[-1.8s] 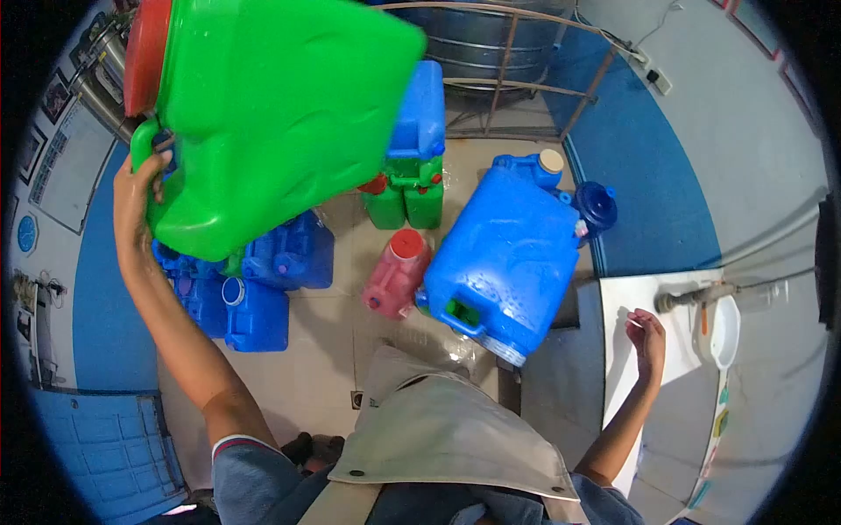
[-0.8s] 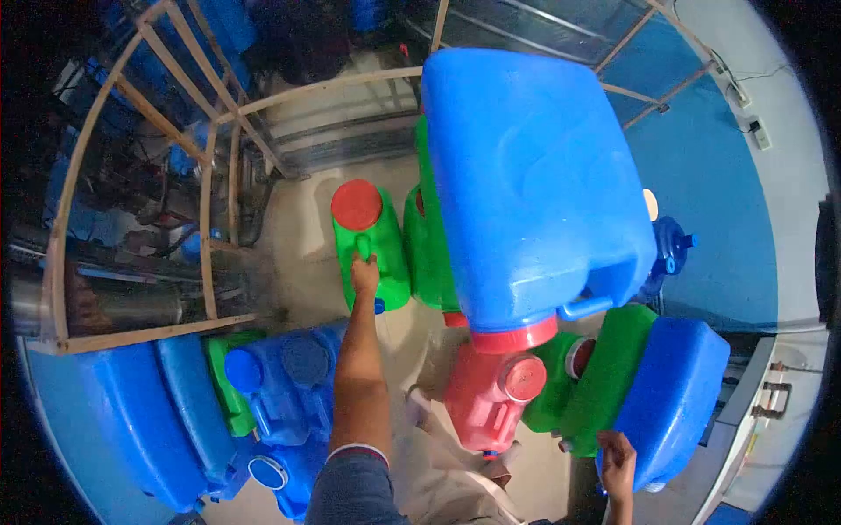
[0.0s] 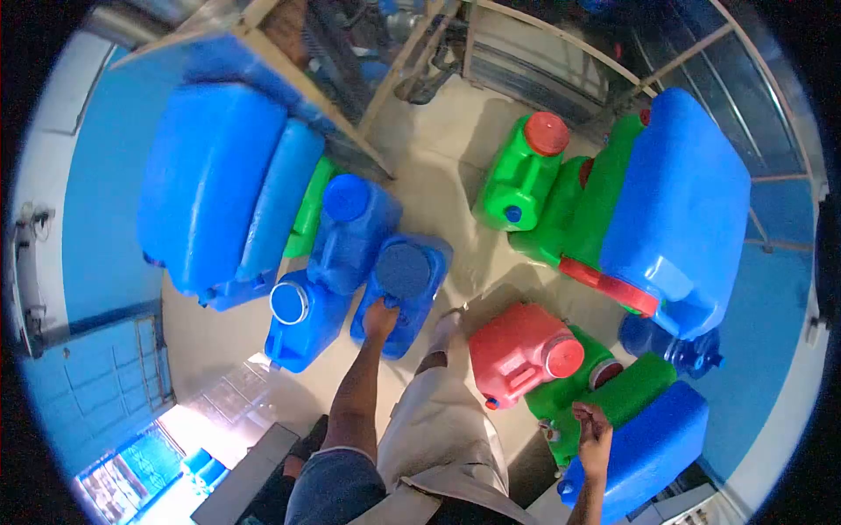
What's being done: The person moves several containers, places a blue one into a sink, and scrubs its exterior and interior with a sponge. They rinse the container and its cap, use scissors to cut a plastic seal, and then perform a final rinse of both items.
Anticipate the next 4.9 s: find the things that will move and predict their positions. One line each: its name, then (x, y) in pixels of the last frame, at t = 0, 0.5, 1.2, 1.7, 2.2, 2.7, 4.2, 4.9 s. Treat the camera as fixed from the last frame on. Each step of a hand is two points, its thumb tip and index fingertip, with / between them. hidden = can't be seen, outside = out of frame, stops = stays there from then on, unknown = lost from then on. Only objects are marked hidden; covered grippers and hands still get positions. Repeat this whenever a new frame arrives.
blue jug with dark blue lid: (401, 294) (274, 388) (131, 190) (118, 211) (118, 211) (118, 211) hidden hidden
blue wide-mouth water jug: (640, 453) (640, 453) (640, 453) (640, 453) (640, 453) (660, 480) outside outside
small blue spout cap: (566, 489) (566, 489) (566, 489) (566, 489) (566, 489) hidden outside hidden
large dark blue lid: (581, 519) (581, 519) (581, 519) (581, 519) (581, 519) outside outside outside
printed white plastic lid seal: (577, 500) (577, 500) (577, 500) (577, 500) (577, 500) (642, 524) outside hidden
left hand: (398, 307)/(385, 299) (207, 450)/(186, 423) (124, 269)/(127, 271) (307, 313)/(312, 314) outside outside outside outside
right hand: (588, 415)/(580, 410) (563, 493)/(553, 487) (511, 503)/(502, 492) (450, 459)/(443, 426) outside outside outside outside

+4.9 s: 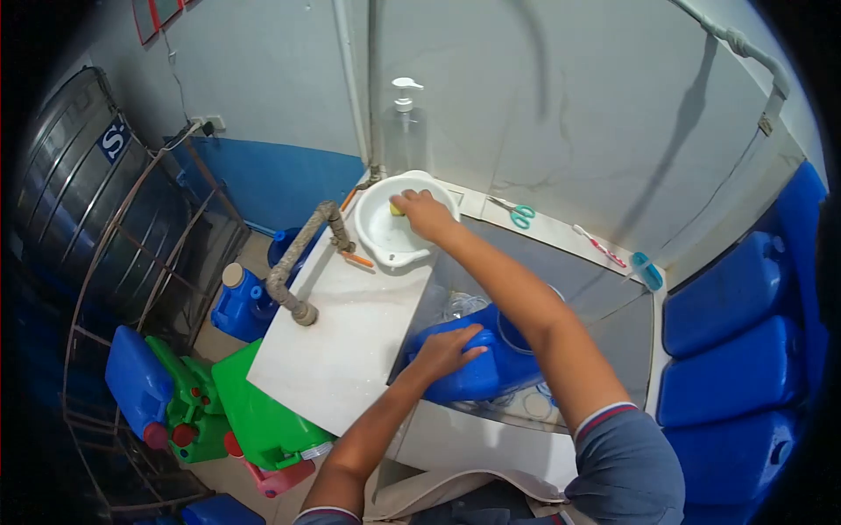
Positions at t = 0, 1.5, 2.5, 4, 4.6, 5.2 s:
blue wide-mouth water jug: (480, 354) (560, 362) (530, 335) (491, 337) (491, 336) (506, 349)
yellow and green sponge: (398, 206) hidden (565, 306) (550, 316) (550, 353) (583, 307)
small blue spout cap: hidden (520, 360) (495, 382) (434, 379) (432, 378) hidden
large dark blue lid: (526, 323) (630, 366) (561, 262) (477, 262) (476, 262) (519, 320)
printed white plastic lid seal: hidden (631, 387) (578, 291) (501, 269) (500, 268) (551, 336)
left hand: (485, 349)/(479, 329) (602, 371)/(588, 350) (547, 307)/(527, 317) (468, 298)/(463, 313) (467, 297)/(462, 314) (487, 323)/(474, 335)
right hand: (411, 219)/(394, 195) (616, 333)/(615, 329) (571, 318)/(574, 304) (548, 321)/(552, 311) (543, 350)/(553, 351) (592, 322)/(587, 308)

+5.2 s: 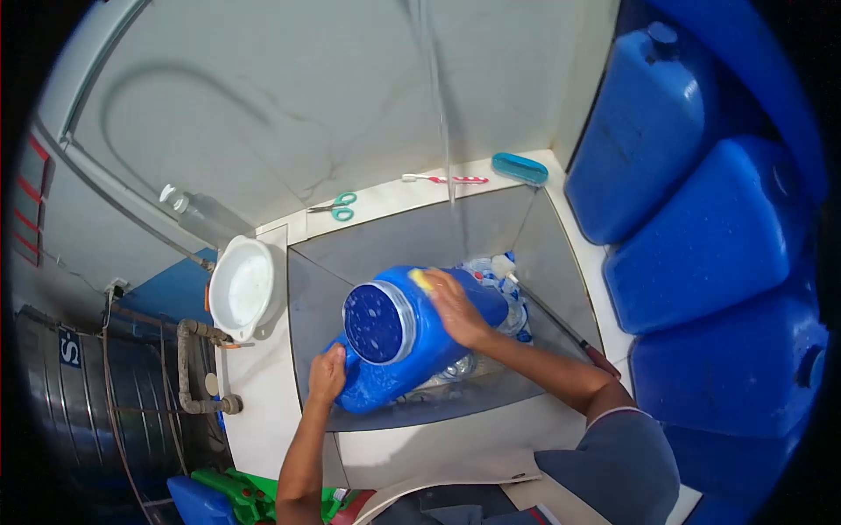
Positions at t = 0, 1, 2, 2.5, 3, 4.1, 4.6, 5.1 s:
blue wide-mouth water jug: (414, 335) (405, 329) (422, 334) (413, 325) (402, 327) (402, 317) (397, 325) (394, 330)
yellow and green sponge: (420, 280) (385, 250) (376, 285) (436, 251) (433, 250) (388, 296) (383, 325) (373, 195)
small blue spout cap: hidden (339, 253) (407, 245) (418, 272) (340, 251) (377, 231) (349, 246) (365, 248)
large dark blue lid: (376, 322) (364, 389) (358, 392) (329, 374) (344, 386) (345, 370) (347, 384) (340, 387)
printed white plastic lid seal: (407, 325) (385, 389) (377, 392) (359, 389) (359, 386) (361, 368) (363, 382) (362, 388)
left hand: (341, 346)/(345, 358) (360, 322)/(328, 286) (394, 316)/(378, 291) (390, 331)/(378, 302) (343, 300)/(338, 289) (367, 285)/(356, 269) (349, 295)/(339, 284) (359, 304)/(347, 290)
right hand: (436, 292)/(427, 277) (398, 263)/(399, 244) (391, 290)/(386, 280) (443, 247)/(434, 255) (435, 260)/(437, 250) (402, 308)/(394, 290) (400, 330)/(386, 327) (399, 206)/(394, 200)

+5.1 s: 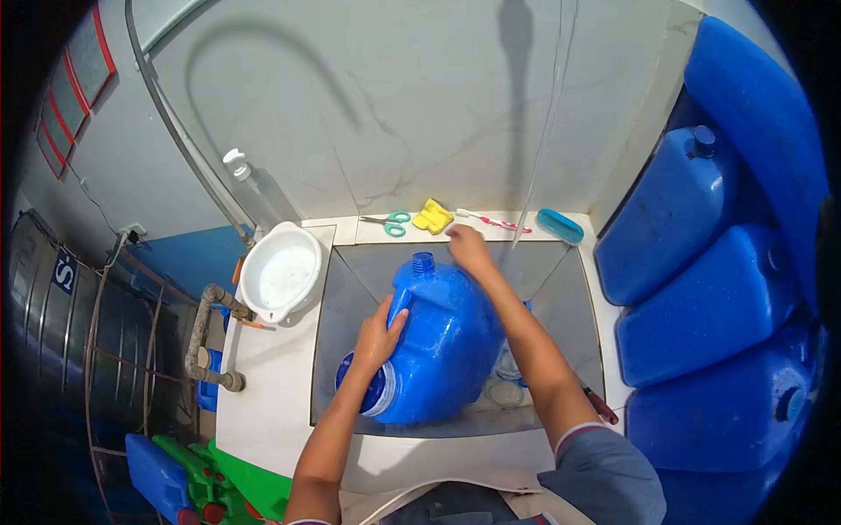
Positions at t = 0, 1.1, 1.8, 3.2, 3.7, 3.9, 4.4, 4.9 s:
blue wide-mouth water jug: (431, 344) (469, 331) (456, 339) (507, 380) (507, 398) (507, 399) (507, 399) (514, 392)
small blue spout cap: (423, 264) (379, 308) hidden hidden (436, 414) (436, 415) (436, 418) (420, 377)
large dark blue lid: (367, 386) (516, 291) (451, 272) (579, 387) (580, 400) (580, 401) (580, 402) (589, 396)
printed white plastic lid seal: (388, 391) (510, 321) (459, 299) (555, 374) (554, 388) (554, 390) (555, 390) (567, 387)
left hand: (406, 312)/(395, 298) (456, 290)/(429, 284) (423, 330)/(406, 324) (447, 357)/(426, 354) (436, 436)/(423, 403) (444, 431)/(433, 401) (450, 428)/(442, 406) (420, 364)/(425, 370)
right hand: (456, 235)/(451, 228) (507, 234)/(504, 237) (514, 234)/(506, 239) (476, 378)/(495, 384) (475, 411)/(497, 407) (474, 413)/(497, 409) (475, 412)/(498, 410) (431, 386)/(427, 353)

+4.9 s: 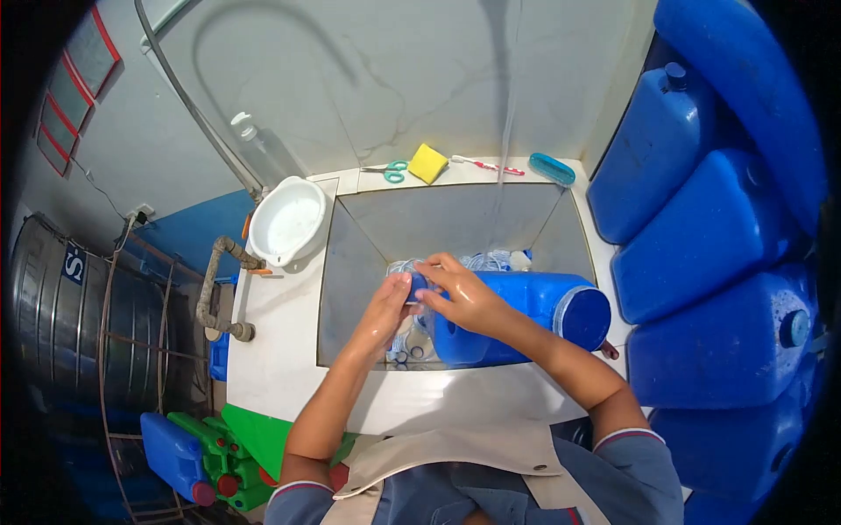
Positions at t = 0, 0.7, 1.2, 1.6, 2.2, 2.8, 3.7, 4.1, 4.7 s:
blue wide-mouth water jug: (513, 318) (513, 318) (513, 318) (513, 318) (500, 316) (419, 327) stops
small blue spout cap: (415, 285) (407, 246) (427, 238) (433, 226) (319, 290) (282, 323) stops
large dark blue lid: (585, 319) (585, 319) (585, 319) (585, 319) (578, 322) (448, 340) (431, 337) stops
printed white plastic lid seal: (561, 311) (561, 311) (561, 311) (561, 311) (558, 322) hidden hidden (461, 341) (461, 345)
left hand: (415, 275)/(421, 284) (418, 246)/(416, 246) (419, 225)/(431, 231) (421, 225)/(425, 232) (311, 284)/(312, 287) (451, 317)/(449, 294) (435, 328)/(409, 305) (419, 338)/(392, 324) (414, 334)/(402, 349)
right hand: (426, 295)/(421, 264) (425, 246)/(420, 239) (439, 238)/(434, 223) (436, 240)/(443, 234) (562, 256)/(575, 258) (468, 323)/(465, 300) (427, 313)/(422, 291) (382, 260)/(371, 255) (403, 317)/(398, 314)

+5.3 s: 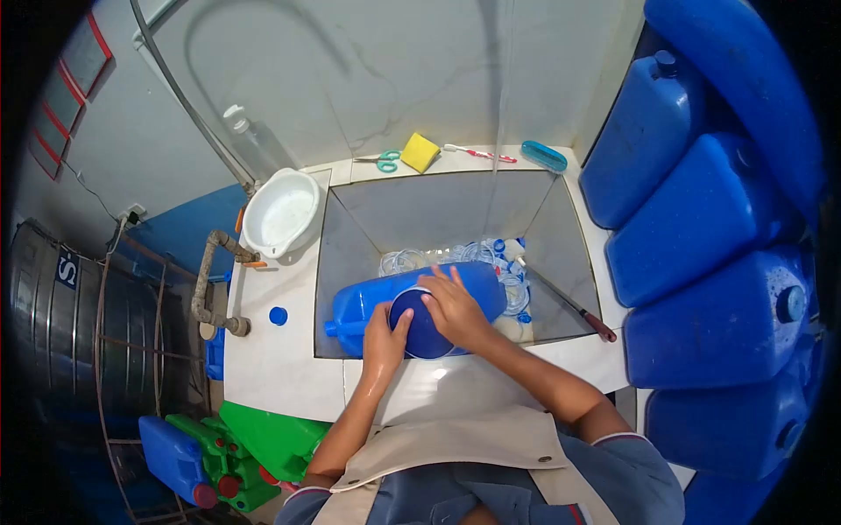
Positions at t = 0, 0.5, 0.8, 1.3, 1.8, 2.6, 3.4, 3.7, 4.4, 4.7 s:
large dark blue lid: (423, 323) (420, 322) (357, 263) (405, 215) (361, 198) (354, 211) (354, 195) (378, 188) (350, 214) (361, 215)
teal-handled scissors: (381, 160) (381, 160) (381, 160) (381, 160) (381, 160) (377, 157) (386, 215) (404, 213) (357, 208) (378, 160)
printed white plastic lid seal: (413, 290) (453, 322) (334, 257) (396, 205) (353, 196) (339, 218) (335, 186) (357, 177) (340, 198) (349, 224)
left hand: (417, 313)/(399, 306) (404, 334)/(414, 346) (374, 280)/(358, 265) (394, 237)/(404, 230) (360, 220)/(364, 227) (334, 220)/(347, 223) (356, 198)/(351, 191) (377, 193)/(373, 185) (364, 220)/(360, 207) (371, 242)/(363, 239)
right hand: (430, 300)/(429, 283) (381, 323)/(379, 330) (362, 253)/(387, 246) (408, 229)/(427, 238) (372, 241)/(389, 238) (387, 161)/(386, 159) (389, 221)/(396, 232) (403, 219)/(411, 238) (377, 210)/(370, 193) (388, 173)/(395, 158)

